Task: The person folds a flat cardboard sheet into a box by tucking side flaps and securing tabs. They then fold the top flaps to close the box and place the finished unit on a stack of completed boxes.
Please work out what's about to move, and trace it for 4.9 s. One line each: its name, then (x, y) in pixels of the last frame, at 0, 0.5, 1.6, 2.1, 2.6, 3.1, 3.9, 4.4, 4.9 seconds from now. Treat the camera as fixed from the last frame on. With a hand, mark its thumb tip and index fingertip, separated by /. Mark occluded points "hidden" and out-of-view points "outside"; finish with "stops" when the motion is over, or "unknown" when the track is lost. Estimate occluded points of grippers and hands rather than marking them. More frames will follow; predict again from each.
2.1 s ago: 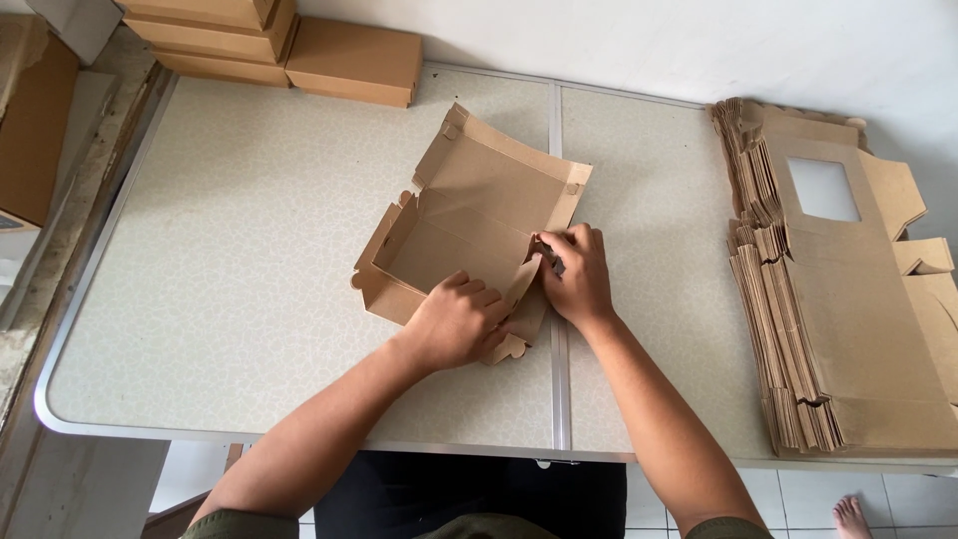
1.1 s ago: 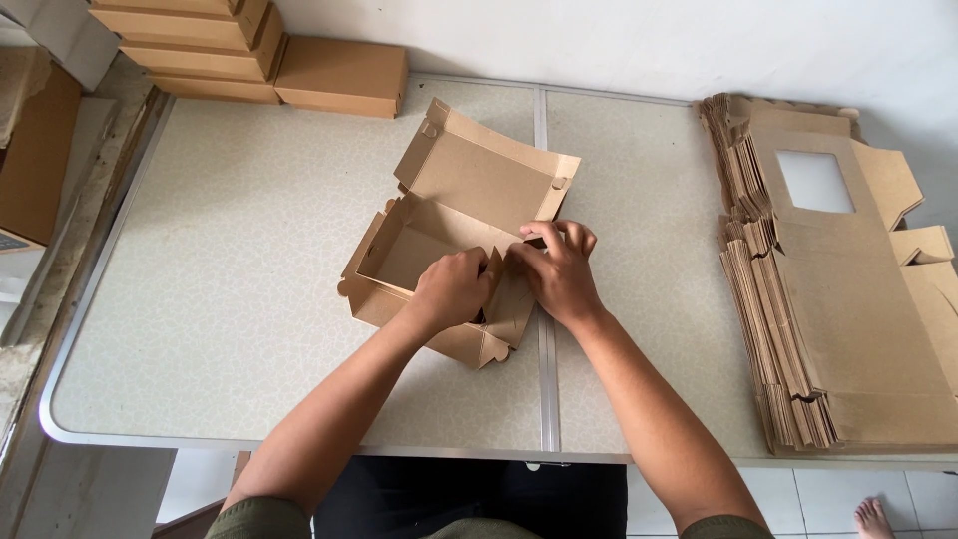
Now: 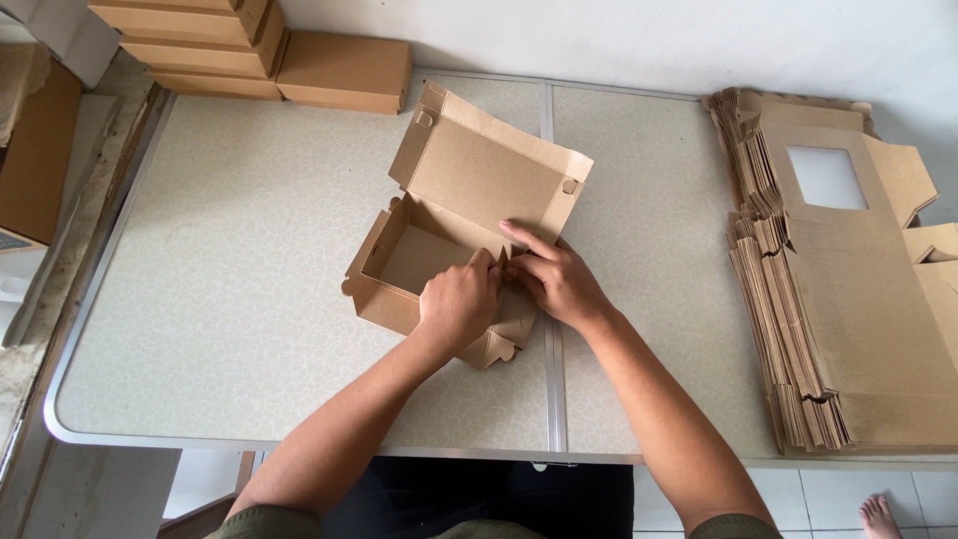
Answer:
brown cardboard box with hinged lid: (470, 219) (469, 219) (473, 219) (474, 219) (472, 219) (472, 219) (477, 217) (478, 219) (532, 224)
unfolded brown cardboard box blank: (404, 317) (404, 317) (404, 317) (404, 317) (404, 317) (404, 317) (404, 317) (445, 332) (532, 337)
left hand: (494, 275)/(490, 280) (496, 275)/(489, 281) (498, 275)/(490, 282) (505, 277)/(495, 282) (501, 278)/(494, 277) (501, 281)/(497, 276) (468, 247)/(461, 244) (388, 221)/(382, 226) (470, 251)/(454, 242)
right hand: (509, 268)/(509, 270) (517, 265)/(510, 263) (518, 264)/(511, 267) (521, 265)/(514, 267) (520, 263)/(518, 262) (523, 260)/(508, 258) (523, 262)/(502, 255) (542, 255)/(518, 242) (577, 245)/(576, 222)

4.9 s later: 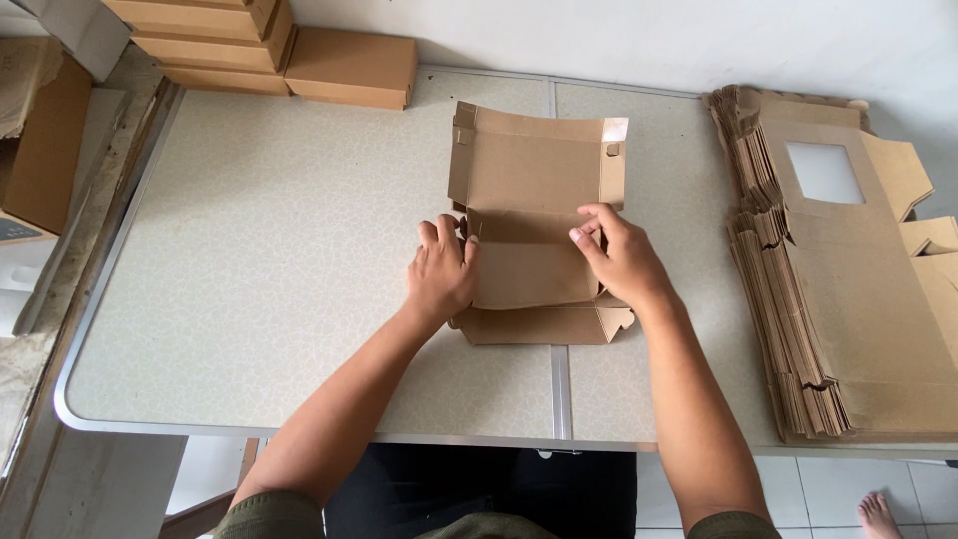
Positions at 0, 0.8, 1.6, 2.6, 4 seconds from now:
unfolded brown cardboard box blank: (534, 325) (511, 329) stops
left hand: (472, 244)/(456, 235) (478, 238)/(464, 236) (472, 229)/(460, 227) (470, 239)/(469, 240) (482, 247)/(476, 240)
right hand: (578, 238)/(577, 215) (486, 272)/(490, 241) (468, 295)/(468, 257) (489, 250)/(491, 257) (488, 263)/(487, 261)

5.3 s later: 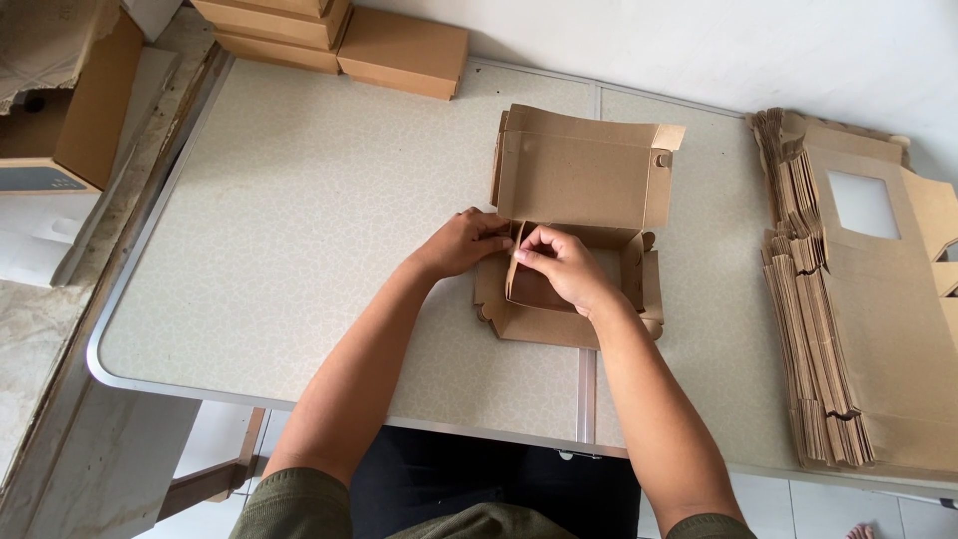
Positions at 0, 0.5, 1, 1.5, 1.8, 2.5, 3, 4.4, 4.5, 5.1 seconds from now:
brown cardboard box with hinged lid: (581, 220) (580, 220) (578, 220) (577, 221) (575, 220) (570, 222) (567, 218) (569, 228) (569, 229) (546, 241)
left hand: (511, 243)/(517, 231) (510, 242)/(520, 229) (510, 244)/(514, 231) (505, 238)/(513, 230) (514, 233)/(510, 230) (510, 230)/(500, 231) (505, 226)/(501, 218) (506, 231)/(493, 238) (504, 228)/(494, 237) (478, 237)/(469, 245)
right hand: (515, 259)/(517, 256) (512, 253)/(513, 253) (514, 258)/(511, 242) (509, 255)/(511, 233) (511, 255)/(509, 228) (625, 246)/(665, 201) (623, 252)/(662, 186) (633, 228)/(643, 208) (635, 232)/(656, 209) (606, 246)/(616, 240)

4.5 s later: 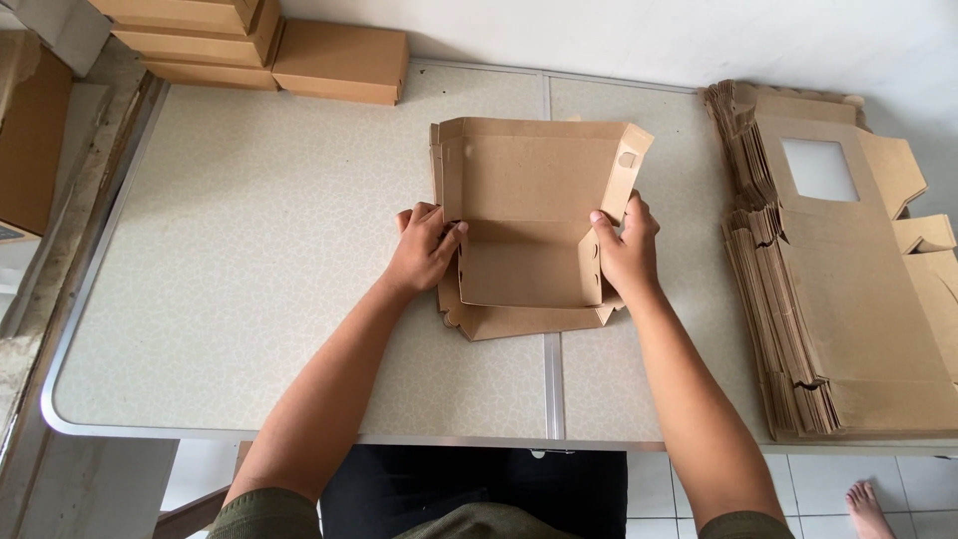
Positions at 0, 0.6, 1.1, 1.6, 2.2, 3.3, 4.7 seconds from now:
brown cardboard box with hinged lid: (528, 222) (508, 236) (509, 244) (512, 255) (515, 252) (512, 256) (521, 253)
left hand: (462, 227)/(454, 237) (439, 238)/(431, 247) (454, 244)/(439, 214) (586, 220)/(580, 186) (592, 186)/(588, 182) (613, 217)/(608, 201) (438, 189)/(455, 172)
right hand: (595, 217)/(614, 192) (568, 235)/(579, 227) (579, 229)/(602, 204) (581, 230)/(600, 210) (592, 228)/(583, 212) (600, 221)/(588, 236) (609, 222)/(606, 219)

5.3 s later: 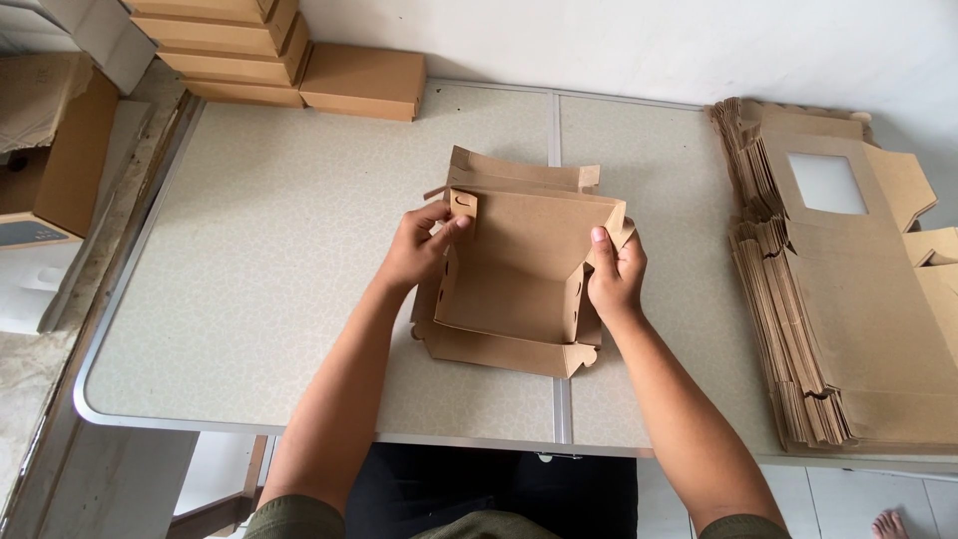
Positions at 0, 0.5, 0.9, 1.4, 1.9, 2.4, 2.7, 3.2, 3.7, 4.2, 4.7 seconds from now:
left hand: (468, 221)/(467, 228) (460, 232)/(463, 237) (425, 208)/(467, 179) (455, 216)/(459, 213) (459, 231)/(481, 220) (462, 233)/(481, 211) (460, 232)/(474, 211) (462, 225)/(471, 199) (470, 222)/(420, 177) (582, 259)/(578, 237) (578, 241)/(580, 239)
right hand: (603, 232)/(600, 233) (601, 233)/(602, 229) (620, 261)/(619, 204) (611, 259)/(589, 215) (600, 253)/(581, 240) (591, 248)/(586, 229) (592, 248)/(589, 226) (607, 254)/(603, 204) (607, 242)/(615, 226) (590, 238)/(596, 245) (589, 236)/(596, 247)

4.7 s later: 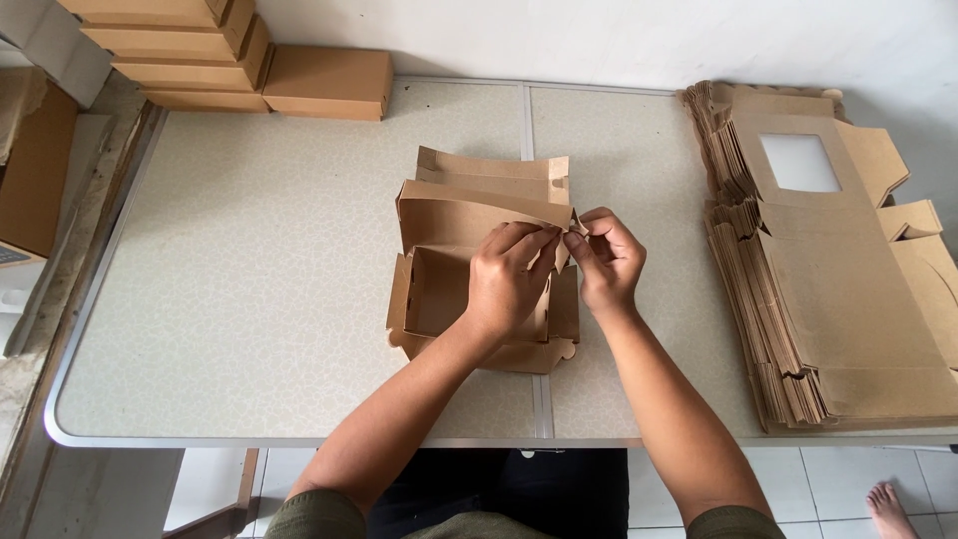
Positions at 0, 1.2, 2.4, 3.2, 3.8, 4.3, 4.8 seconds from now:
left hand: (554, 237)/(556, 235) (552, 241)/(552, 236) (542, 262)/(535, 255) (412, 230)/(407, 221) (396, 228)/(394, 223) (422, 252)/(419, 246) (422, 254)/(422, 255)
right hand: (565, 231)/(573, 242) (562, 233)/(565, 239) (579, 234)/(577, 248) (572, 222)/(582, 237) (462, 266)/(466, 254) (434, 258)/(442, 252) (436, 258)/(434, 256)

